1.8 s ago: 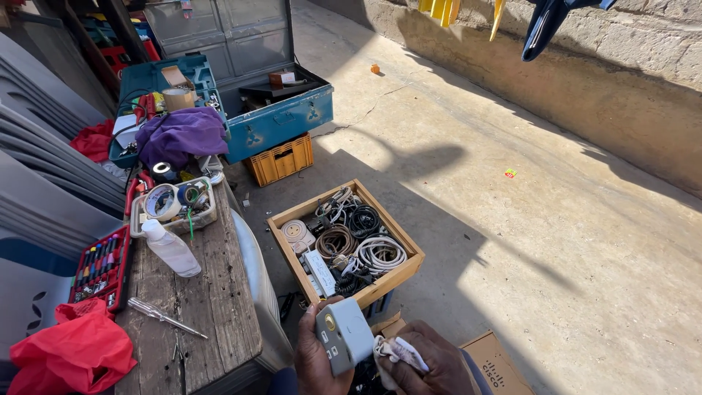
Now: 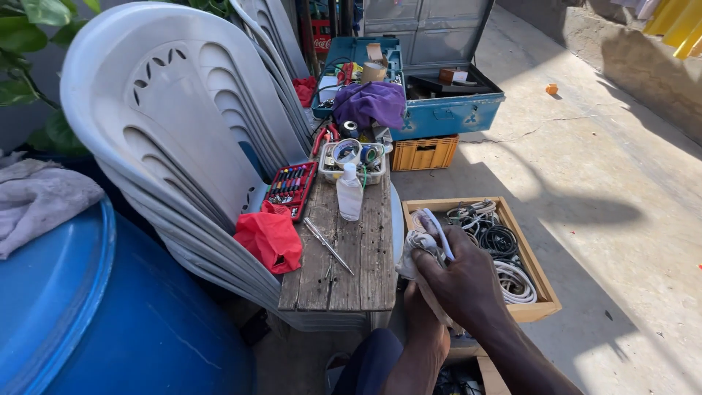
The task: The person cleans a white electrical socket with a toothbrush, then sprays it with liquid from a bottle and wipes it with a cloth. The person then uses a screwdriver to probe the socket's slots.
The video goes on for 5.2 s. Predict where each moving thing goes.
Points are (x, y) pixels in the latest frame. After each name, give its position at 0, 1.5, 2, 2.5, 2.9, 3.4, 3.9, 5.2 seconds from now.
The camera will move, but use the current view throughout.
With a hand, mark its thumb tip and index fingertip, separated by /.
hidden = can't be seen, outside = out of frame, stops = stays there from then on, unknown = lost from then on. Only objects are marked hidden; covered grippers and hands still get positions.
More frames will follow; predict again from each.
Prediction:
white electrical socket box: hidden (437, 275) (435, 293) (445, 308) (408, 355) (389, 386) (388, 385) (392, 391)
white and purple toothbrush: (439, 234) (304, 281) (391, 203) (551, 317) (520, 339) (465, 368) (441, 368) (434, 385)
small white cloth: (420, 258) (349, 233) stops
left hand: (456, 276)/(447, 257) (418, 295)/(434, 307) (414, 269)/(431, 286) (438, 283)/(434, 285) (401, 328)/(391, 328) (376, 364)/(367, 357) (382, 361)/(367, 351) (388, 361)/(374, 357)
right hand: (421, 254)/(430, 244) (315, 272)/(320, 276) (377, 228)/(373, 230) (505, 327)/(505, 318) (483, 342)/(473, 332) (426, 366)/(417, 351) (419, 363)/(409, 354) (416, 369)/(414, 363)

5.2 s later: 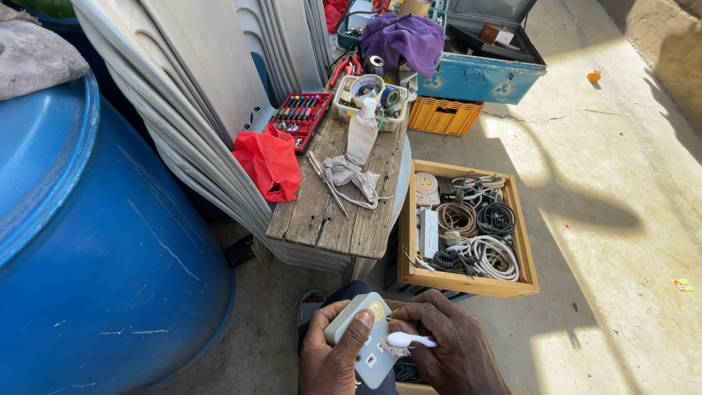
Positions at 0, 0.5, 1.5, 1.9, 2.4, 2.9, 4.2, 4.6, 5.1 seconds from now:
white electrical socket box: (365, 338) (368, 339) (373, 340) (371, 336) (370, 332) (376, 322) (360, 327) (364, 325) (367, 321)
white and purple toothbrush: (410, 341) (419, 348) (420, 330) (416, 319) (384, 221) (324, 201) (436, 274) (436, 337) (403, 354)
small metal screw: hidden hidden hidden hidden (390, 316) (397, 318) (370, 302) (382, 301) (389, 304)
left hand: (367, 310)/(354, 304) (371, 312)/(356, 305) (375, 315)/(362, 309) (371, 315)/(361, 309) (363, 309)/(355, 306) (372, 309)/(362, 309) (335, 301)/(337, 302) (351, 308)/(344, 299) (361, 307)/(348, 284)
right hand: (395, 324)/(394, 317) (399, 330)/(394, 314) (393, 331)/(406, 327) (388, 323)/(406, 324) (365, 237)/(362, 233) (327, 217)/(328, 202) (398, 296)/(394, 292) (397, 361)/(382, 338) (376, 365)/(367, 348)

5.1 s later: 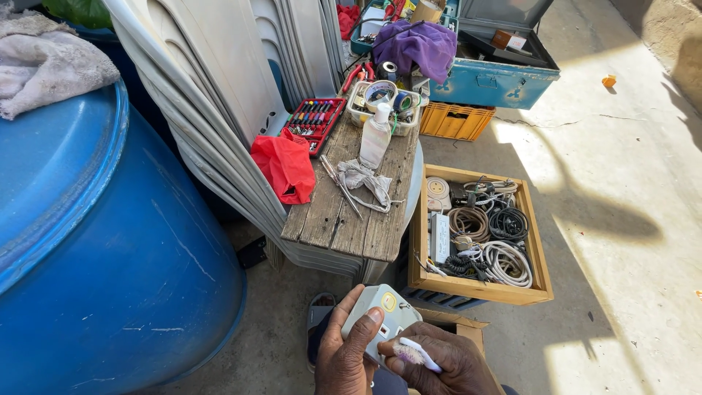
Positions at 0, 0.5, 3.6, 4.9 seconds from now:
white electrical socket box: (381, 321) (379, 319) hidden (415, 338)
white and purple toothbrush: (418, 353) (406, 360) (374, 205) (374, 205)
clear-handled screwdriver: (340, 185) (340, 185) (472, 183) (517, 365)
small metal screw: hidden (380, 350) hidden (400, 343)
right hand: (390, 364)/(381, 347) (400, 362)/(387, 348) (482, 218)/(449, 222) (520, 366)/(529, 346)

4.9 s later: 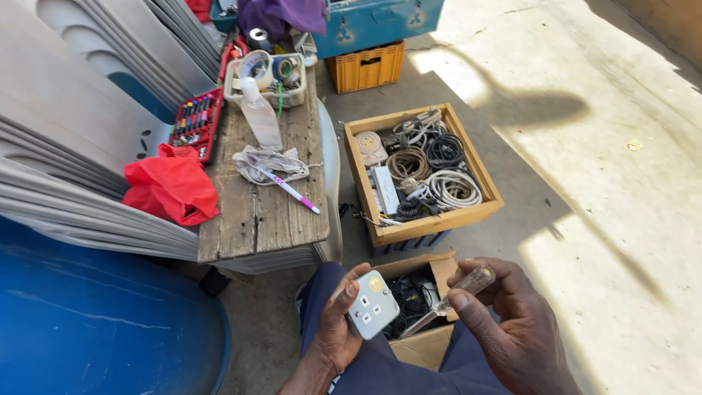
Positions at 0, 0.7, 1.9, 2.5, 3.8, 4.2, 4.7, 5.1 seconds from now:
clear-handled screwdriver: (452, 298) (413, 316) (405, 314) (400, 307) (405, 315) (408, 308) (408, 316) (412, 310)
left hand: (353, 286)/(368, 270) (358, 289)/(368, 278) (360, 292)/(367, 281) (361, 291)/(369, 282) stops
right hand: (456, 298)/(461, 274) (445, 326)/(439, 300) (427, 325)/(422, 291) (412, 305)/(416, 268) (415, 315)/(415, 284) (412, 305)/(426, 284) (418, 315)/(417, 279) (416, 306)/(430, 278)

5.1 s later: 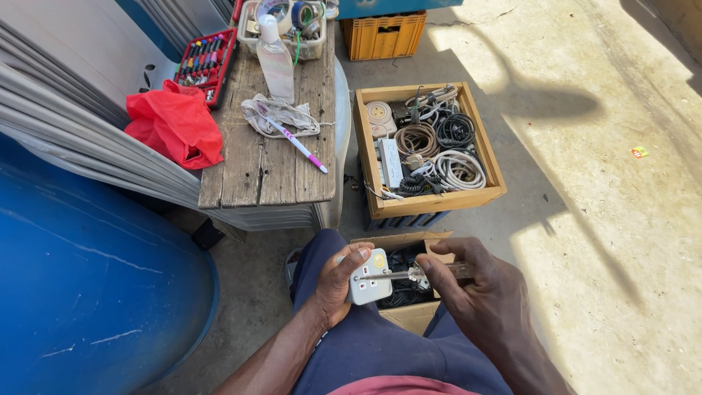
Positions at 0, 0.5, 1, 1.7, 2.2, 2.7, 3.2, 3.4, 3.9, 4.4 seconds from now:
right hand: (421, 271)/(438, 246) (428, 283)/(431, 259) (432, 277)/(440, 250) (433, 280)/(440, 254) (430, 267)/(435, 246) (430, 275)/(435, 235) (436, 270)/(450, 255) (437, 277)/(438, 261) (432, 279)/(445, 247) (436, 275)/(454, 255)

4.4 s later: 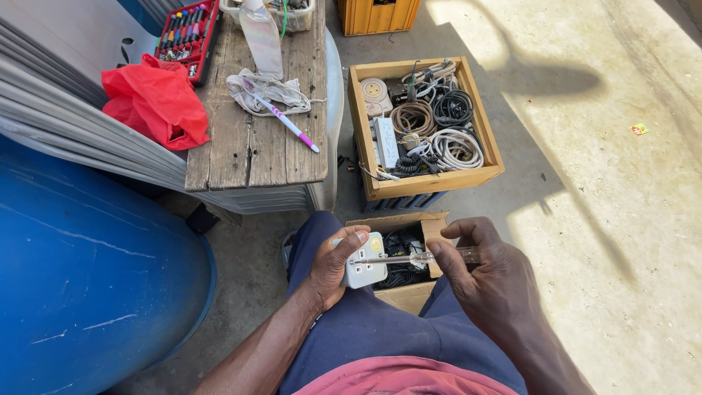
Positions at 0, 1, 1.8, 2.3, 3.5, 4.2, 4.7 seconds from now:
right hand: (430, 254)/(448, 233) (434, 251)/(446, 234) (426, 273)/(433, 234) (432, 255)/(447, 226) (435, 258)/(435, 240) (437, 258)/(445, 241) (441, 269)/(443, 250)

